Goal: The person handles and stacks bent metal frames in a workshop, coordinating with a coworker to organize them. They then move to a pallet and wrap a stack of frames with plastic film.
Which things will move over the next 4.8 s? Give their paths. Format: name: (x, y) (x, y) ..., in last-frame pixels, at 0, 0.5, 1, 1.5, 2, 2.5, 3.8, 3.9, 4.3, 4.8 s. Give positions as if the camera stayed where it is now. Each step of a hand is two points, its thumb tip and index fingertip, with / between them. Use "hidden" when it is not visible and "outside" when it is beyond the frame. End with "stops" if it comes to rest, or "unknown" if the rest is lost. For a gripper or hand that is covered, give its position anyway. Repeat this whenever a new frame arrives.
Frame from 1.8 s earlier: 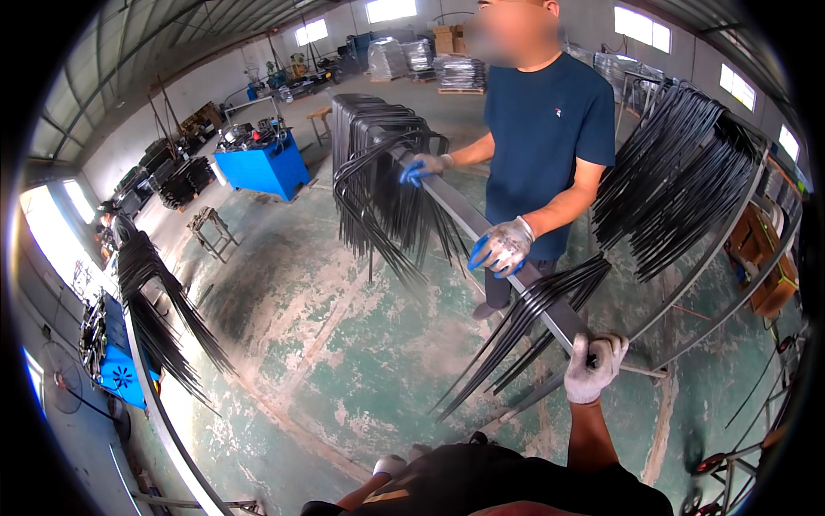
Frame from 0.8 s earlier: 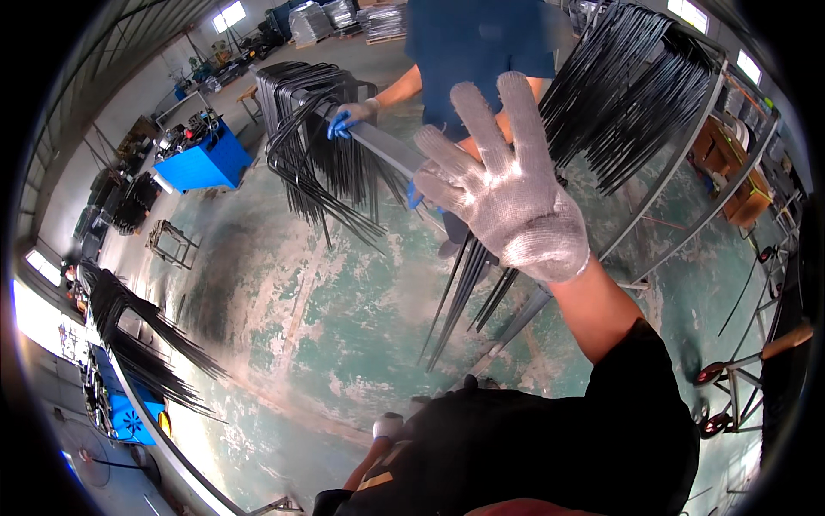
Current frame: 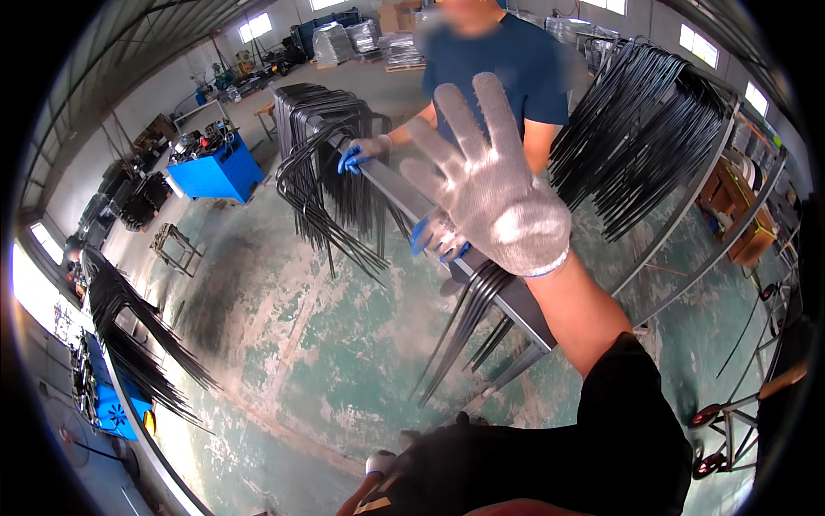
left hand: (397, 455)/(394, 456) (397, 446)/(392, 447) (393, 443)/(392, 445) (395, 448)/(393, 449) (395, 452)/(392, 454) (393, 453)/(391, 455) (395, 451)/(395, 451) (394, 452)/(393, 452) (203, 489)/(193, 484) unknown
right hand: (530, 209)/(481, 80) (484, 263)/(448, 194) (471, 274)/(438, 217) (472, 277)/(436, 220) unknown

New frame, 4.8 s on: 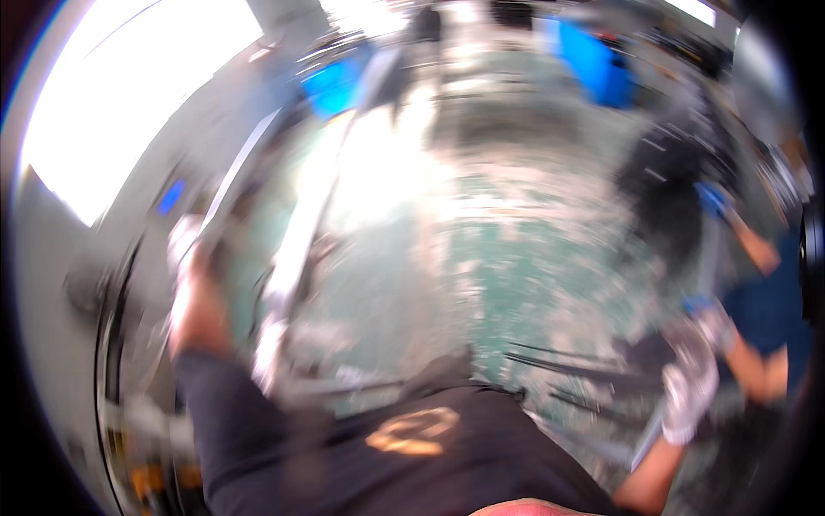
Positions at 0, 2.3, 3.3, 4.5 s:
left hand: (207, 227)/(199, 232) (299, 212)/(284, 205) (302, 210)/(288, 208) (304, 213)/(285, 212)
right hand: (679, 362)/(687, 319) (612, 329)/(635, 339) (614, 318)/(635, 330) (617, 335)/(648, 235)

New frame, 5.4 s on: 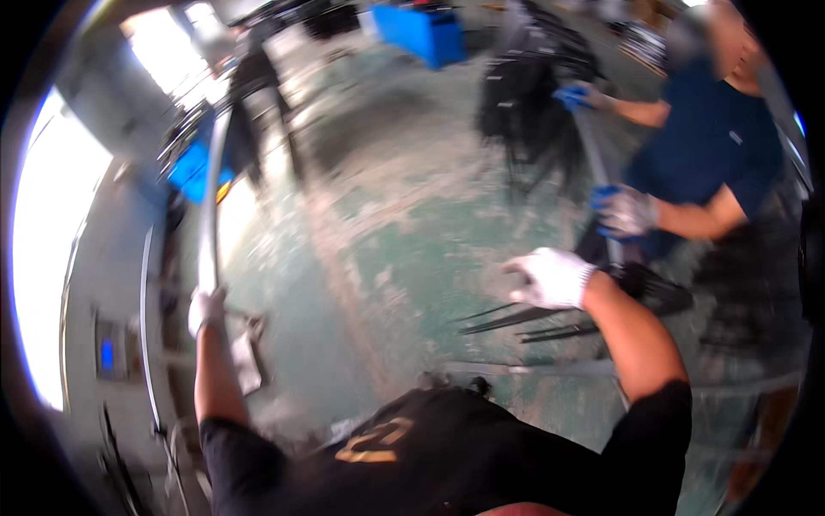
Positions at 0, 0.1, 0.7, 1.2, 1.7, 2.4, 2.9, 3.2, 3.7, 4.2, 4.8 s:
left hand: (226, 283)/(209, 287) (230, 274)/(209, 279) (142, 345)/(135, 347) (184, 291)/(178, 287) (137, 368)/(124, 369) (231, 272)/(213, 272) (218, 260)/(203, 253) (225, 205)/(214, 201) (378, 195)/(373, 185) (442, 100)/(441, 102) (531, 215)/(538, 219)
right hand: (521, 297)/(514, 269) (528, 294)/(521, 268) (534, 303)/(524, 279) (527, 296)/(523, 272) (533, 291)/(521, 272) (520, 295)/(517, 271) (530, 272)/(527, 246) (605, 251)/(617, 229) (632, 314)/(660, 332) (628, 320)/(660, 339) (644, 374)/(649, 389)

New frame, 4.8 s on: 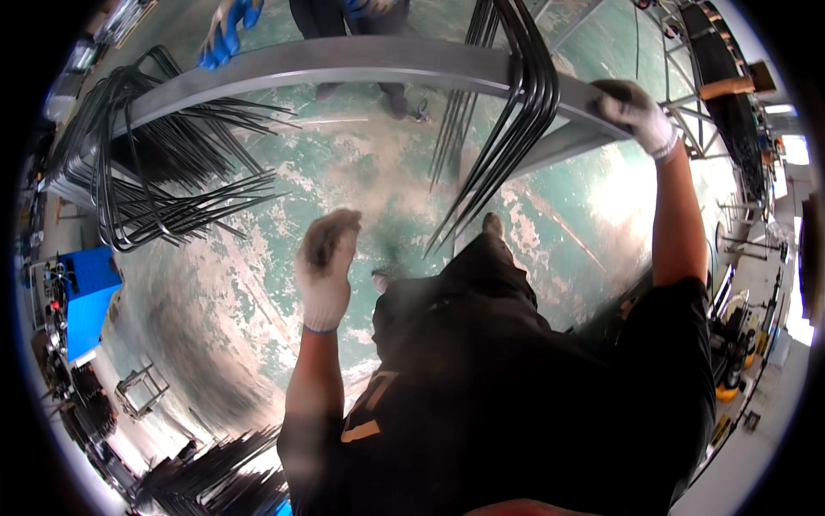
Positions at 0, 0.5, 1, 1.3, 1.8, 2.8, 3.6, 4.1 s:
gray steel rack with long top beam: (322, 59) (322, 59) (322, 59) (322, 59) outside (279, 54) (175, 83) (141, 101)
small bunch of bent black metal frames: (531, 80) (531, 80) (531, 80) (435, 84) (208, 75) stops
left hand: (349, 231)/(349, 216) (574, 233)/(540, 215) (567, 212)/(517, 232) (598, 162)/(569, 165) (582, 155)/(546, 164) (606, 135)/(562, 113) (566, 119)/(554, 109) (501, 92)/(482, 84)
right hand: (601, 104)/(590, 87) (615, 130)/(552, 134) (550, 98)/(520, 47) (474, 115)/(404, 95) (569, 115)/(515, 117) (532, 172)/(511, 179) (496, 139)/(491, 162) (425, 107)/(414, 117)

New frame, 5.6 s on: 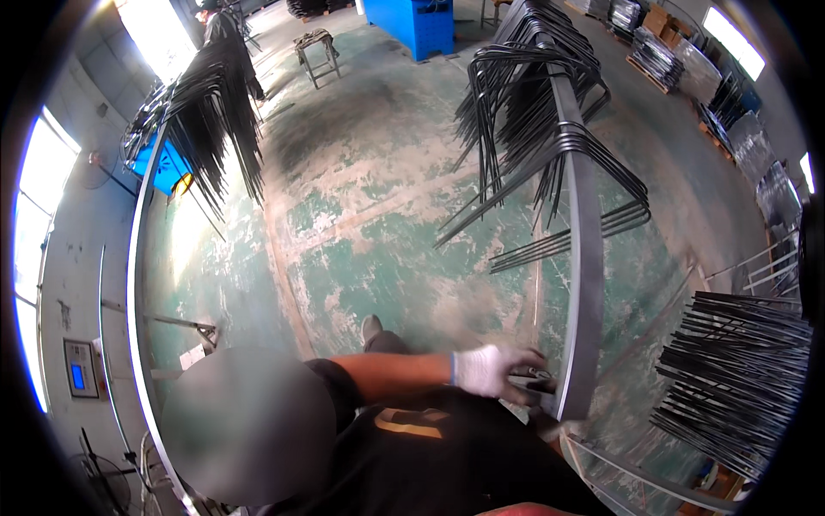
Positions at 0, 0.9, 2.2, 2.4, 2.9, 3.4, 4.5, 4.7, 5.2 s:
gray steel rack with long top beam: (567, 110) (645, 123) (645, 123) (645, 123) (645, 123) (645, 123) outside stops
left hand: (517, 393)/(538, 357) (424, 29)/(424, 19) (452, 9)/(452, 8) (458, 13)/(458, 10) (466, 18)/(464, 17) (467, 26)/(466, 29) outside (455, 1)/(454, 3) (456, 3)/(455, 6)
right hand: (552, 385)/(551, 386) (460, 304)/(464, 314) (470, 62)/(471, 64) (474, 53)/(474, 55) (474, 46)/(474, 49) (482, 48)/(484, 53) outside stops

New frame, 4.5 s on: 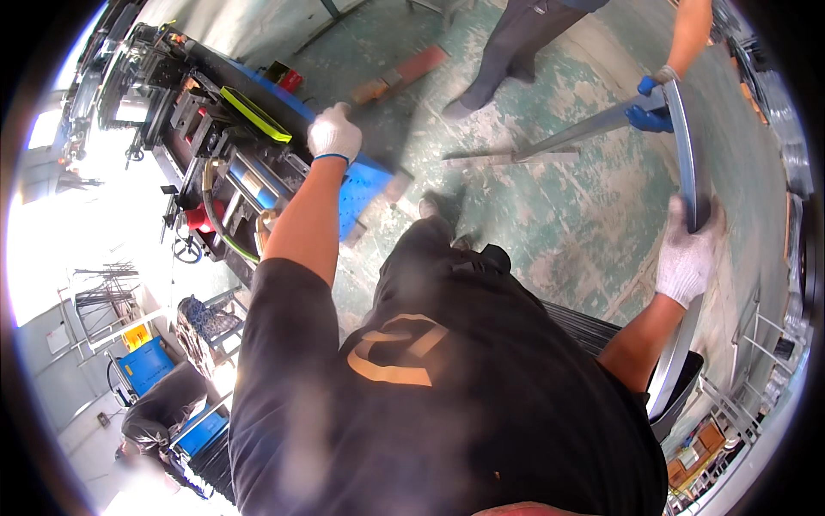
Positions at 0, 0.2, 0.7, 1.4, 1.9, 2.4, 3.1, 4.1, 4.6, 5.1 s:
gray steel rack with long top beam: (677, 348) (678, 353) (678, 343) (677, 343) (627, 434) (627, 434) (627, 434) (627, 434) (627, 434) outside
left hand: (348, 124)/(348, 112) (348, 136)/(346, 128) (354, 146)/(357, 142) (362, 147)/(362, 141) (456, 225)/(457, 214) (402, 277)/(409, 267) (448, 433)/(456, 427) outside outside outside
right hand: (679, 200)/(717, 201) (676, 207)/(717, 207) (680, 201)/(717, 212) (678, 210)/(712, 223) (666, 200)/(711, 201) (490, 400)/(505, 394) (439, 495)/(443, 492) outside outside outside

